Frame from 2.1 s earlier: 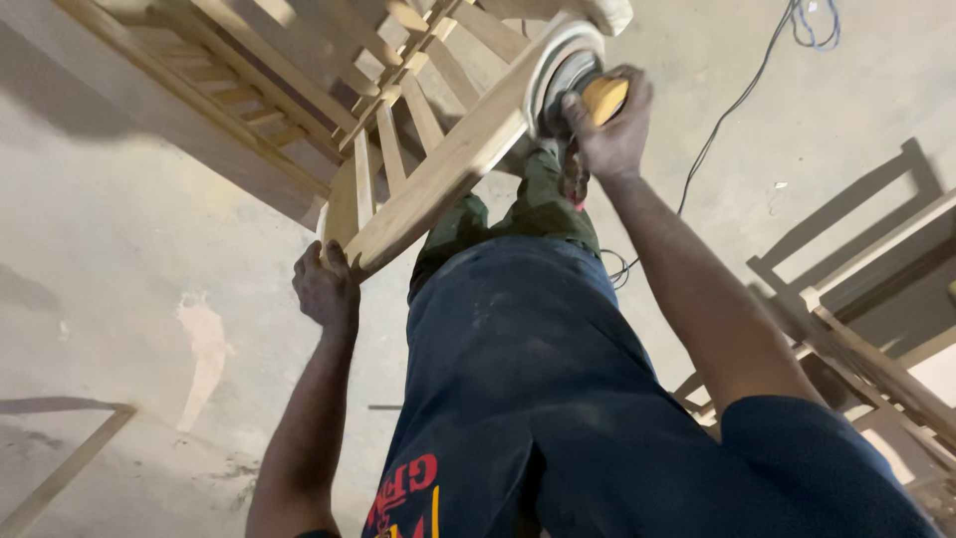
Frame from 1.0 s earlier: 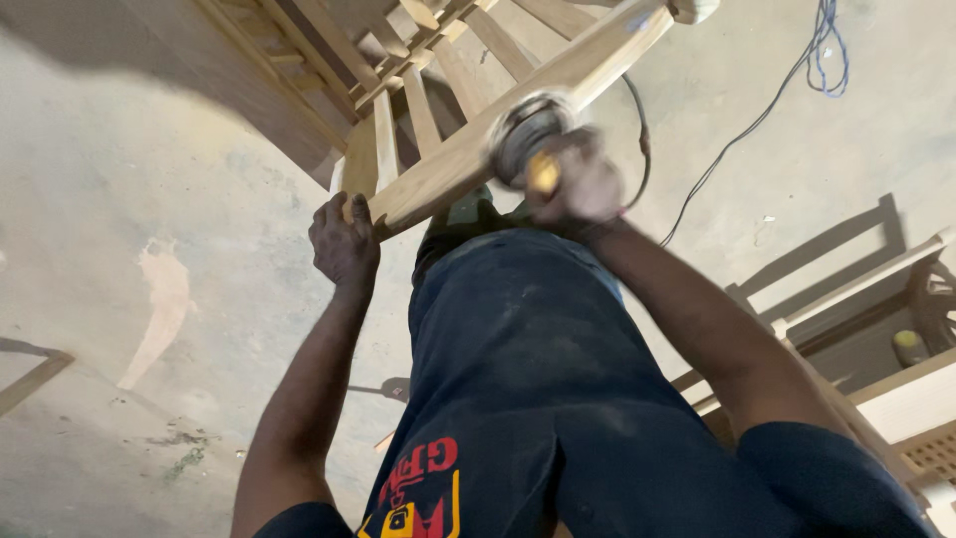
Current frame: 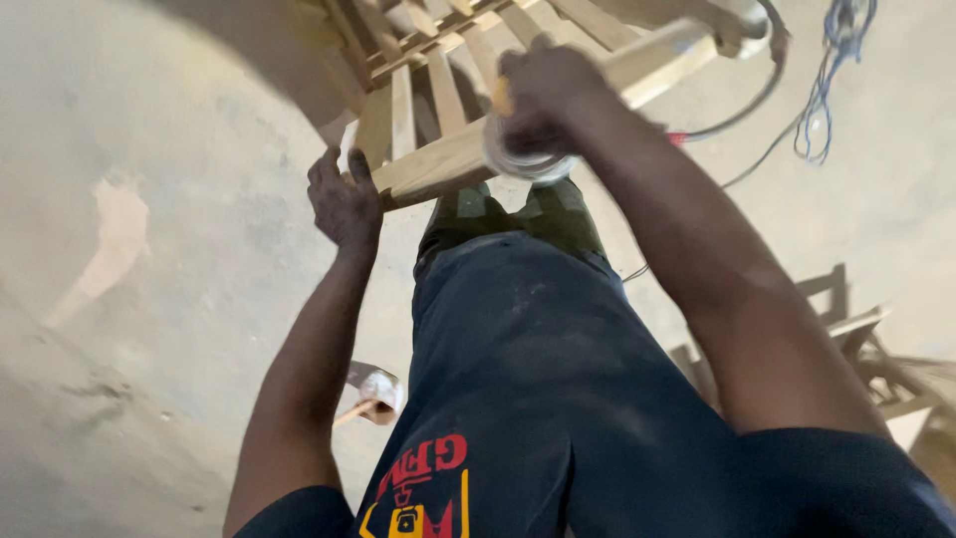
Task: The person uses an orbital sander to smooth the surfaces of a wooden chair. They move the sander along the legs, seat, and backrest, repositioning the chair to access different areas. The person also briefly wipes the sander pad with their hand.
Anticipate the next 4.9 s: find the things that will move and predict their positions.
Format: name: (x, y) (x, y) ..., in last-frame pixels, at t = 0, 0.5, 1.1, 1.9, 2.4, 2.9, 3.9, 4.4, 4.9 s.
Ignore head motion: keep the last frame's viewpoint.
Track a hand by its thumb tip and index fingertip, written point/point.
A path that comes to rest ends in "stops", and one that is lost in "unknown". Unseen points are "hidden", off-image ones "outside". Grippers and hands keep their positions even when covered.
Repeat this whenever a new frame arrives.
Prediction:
orbital sander with yellow top: (526, 131) (419, 127) (483, 88) (667, 3) (672, 49) (589, 126) (678, 67) (526, 154) (590, 67)
left hand: (358, 145)/(336, 146) (292, 129)/(290, 132) (326, 126)/(317, 128) (310, 136)/(301, 151) (322, 128)/(314, 139) (340, 129)/(327, 140) (344, 134)/(333, 143) (342, 137)/(331, 144) (318, 132)/(316, 133)
right hand: (520, 134)/(512, 70) (398, 131)/(402, 92) (461, 86)/(470, 45) (645, 1)/outside (648, 63)/outside (575, 157)/(615, 119) (668, 79)/(717, 52) (523, 186)/(547, 148) (572, 87)/(595, 12)

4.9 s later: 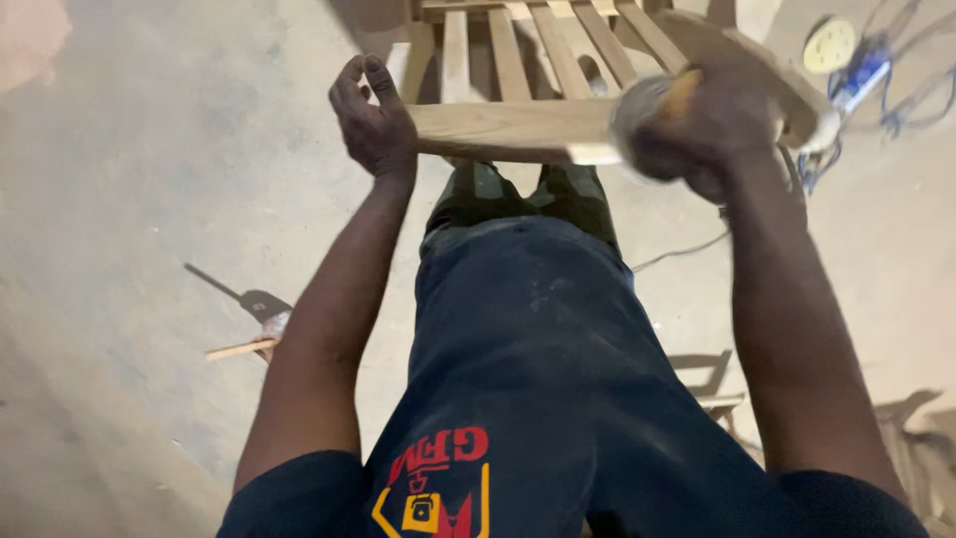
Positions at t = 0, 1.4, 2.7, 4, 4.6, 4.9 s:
orbital sander with yellow top: (660, 120) (379, 137) (408, 126) (512, 90) (619, 104) (586, 91)
sander's dark power cord: hidden hidden hidden (614, 204) (677, 341) (662, 251)
left hand: (372, 57)/(360, 55) (370, 202)/(401, 216) (360, 176)/(371, 176) (492, 101)/(475, 63) (600, 108)/(589, 60) (543, 90)/(567, 64)
right hand: (638, 131)/(687, 71) (402, 175)/(361, 114) (410, 148)/(419, 82) (614, 183)/(625, 162) (707, 317)/(729, 299) (644, 263)/(653, 238)

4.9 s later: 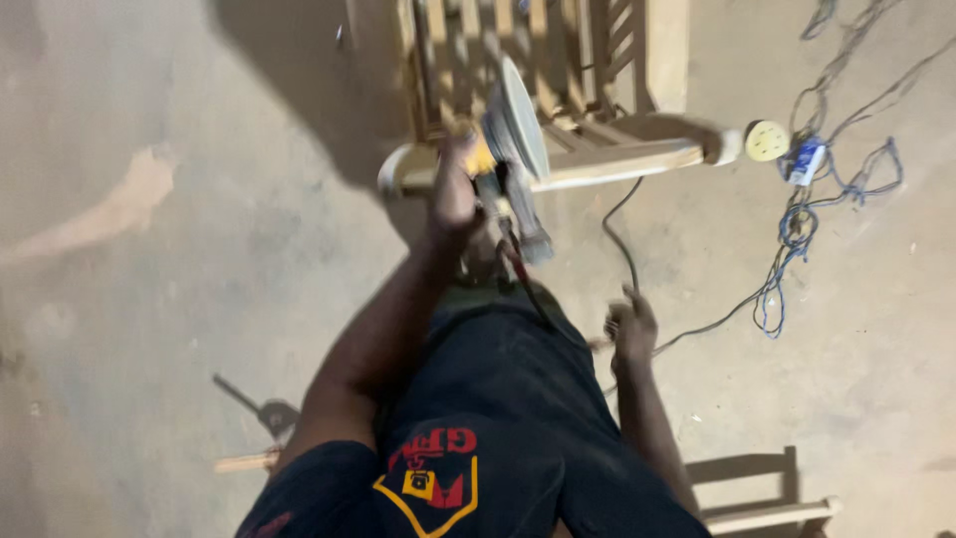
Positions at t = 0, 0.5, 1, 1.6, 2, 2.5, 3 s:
orbital sander with yellow top: (500, 138) (321, 163) (396, 173) (411, 166) (406, 161) (399, 174) (408, 178)
sander's dark power cord: (627, 291) (363, 238) stops
left hand: (465, 136)/(485, 125) (291, 150)/(300, 139) (385, 166)/(384, 152) (402, 169)/(408, 143) (407, 146)/(404, 133) (390, 176)/(393, 151) (432, 161)/(428, 140)
right hand: (617, 309)/(623, 287) (545, 127)/(558, 123) (551, 132)/(563, 150) (551, 137)/(559, 161) (552, 146)/(558, 168) (553, 148)/(555, 164) (526, 154)/(532, 172)

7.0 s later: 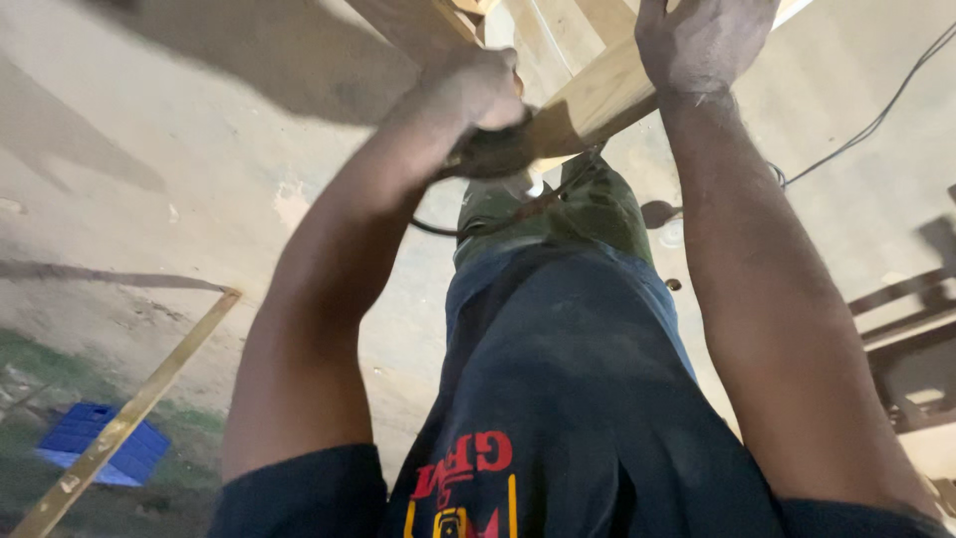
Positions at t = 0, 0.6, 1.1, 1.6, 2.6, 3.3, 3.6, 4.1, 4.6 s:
orbital sander with yellow top: (496, 134) (523, 144) (486, 112) (497, 96) (512, 178) (495, 132) (510, 149) (541, 153) (543, 106)
left hand: (508, 107)/(505, 65) (517, 133)/(497, 107) (492, 95)/(472, 62) (492, 77)/(486, 51) (513, 191)/(476, 174) (466, 119)/(450, 104) (511, 154)/(466, 135) (569, 167)/(515, 130) (556, 118)/(494, 73)

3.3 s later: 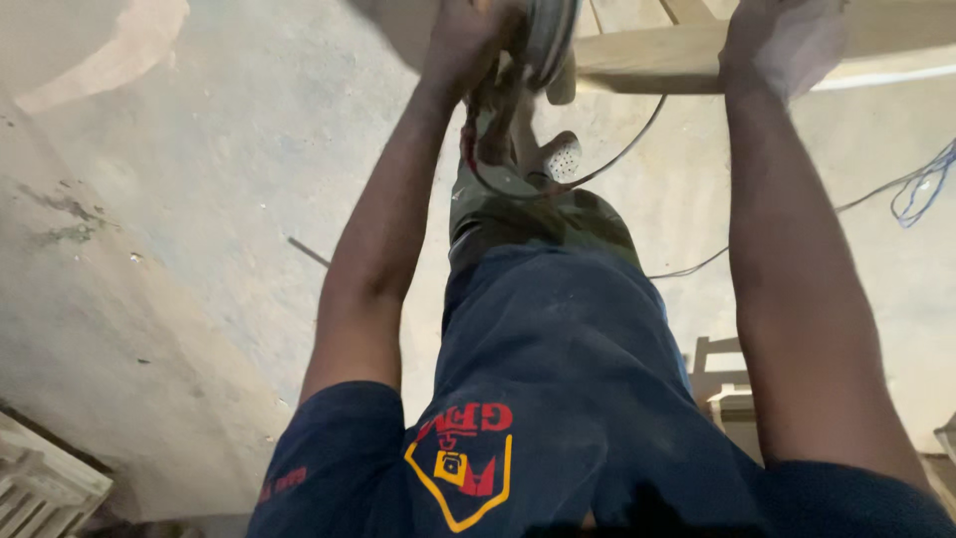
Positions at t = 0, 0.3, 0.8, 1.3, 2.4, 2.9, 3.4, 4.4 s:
orbital sander with yellow top: (532, 36) (553, 50) (574, 77) (609, 33) (581, 70) (592, 112) (571, 54) (550, 45)
left hand: outside (550, 57)/outside (584, 111)/(571, 35) (607, 55)/outside outside/(484, 7) (454, 37)/(454, 48) (428, 56)/(422, 57) (420, 44)/(415, 37)
right hand: outside/(781, 18) outside/(767, 3) unknown

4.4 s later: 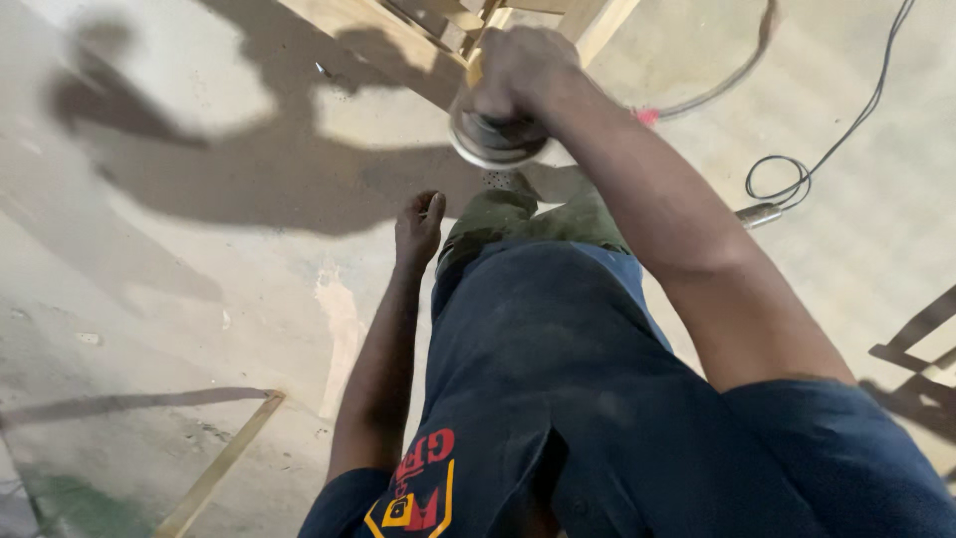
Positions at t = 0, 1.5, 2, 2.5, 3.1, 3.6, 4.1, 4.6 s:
orbital sander with yellow top: (496, 117) outside outside outside outside outside outside hidden
left hand: (441, 194)/(439, 193) (521, 63)/(504, 67) (518, 69)/(496, 73) (519, 78)/(501, 86) outside outside outside outside
right hand: (480, 101)/(499, 69) outside outside outside outside outside outside unknown

